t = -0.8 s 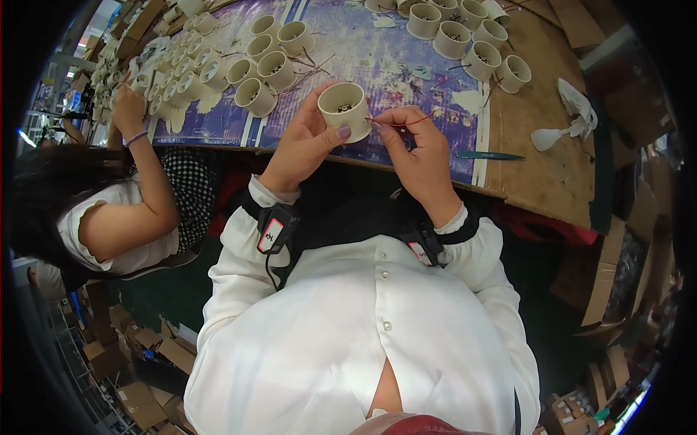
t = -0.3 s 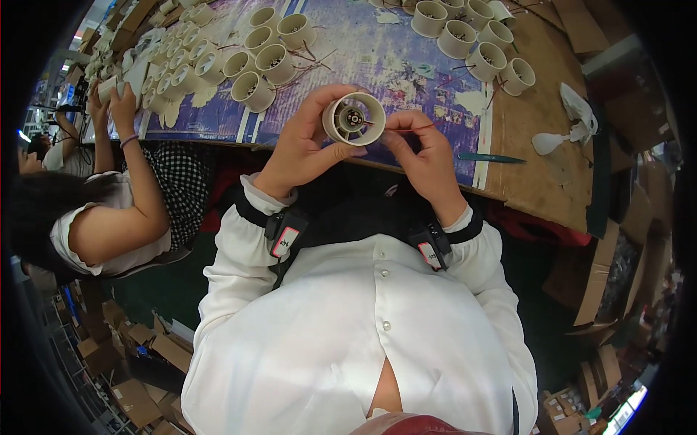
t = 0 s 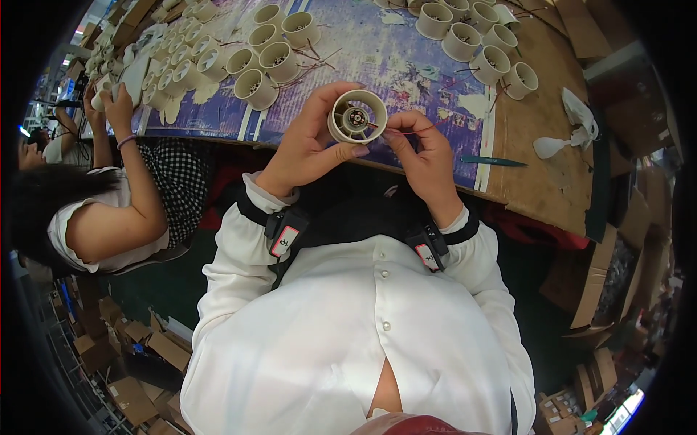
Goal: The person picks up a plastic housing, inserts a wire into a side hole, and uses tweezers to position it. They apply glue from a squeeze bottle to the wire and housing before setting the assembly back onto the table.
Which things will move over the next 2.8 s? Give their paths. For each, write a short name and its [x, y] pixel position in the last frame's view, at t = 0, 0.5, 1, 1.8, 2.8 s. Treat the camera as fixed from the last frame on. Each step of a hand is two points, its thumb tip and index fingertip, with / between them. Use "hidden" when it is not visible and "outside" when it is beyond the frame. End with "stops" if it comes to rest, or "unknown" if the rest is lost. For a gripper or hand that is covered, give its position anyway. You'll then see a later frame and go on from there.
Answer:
white cylindrical plastic housing: [357, 116] [353, 115] [357, 119] [365, 127] [339, 109]
thin red wire: [392, 130] [406, 132] [406, 139] [381, 128] [365, 120]
left hand: [365, 155]/[355, 90] [370, 149]/[354, 88] [372, 152]/[358, 91] [381, 162]/[364, 97] [342, 117]/[339, 83]

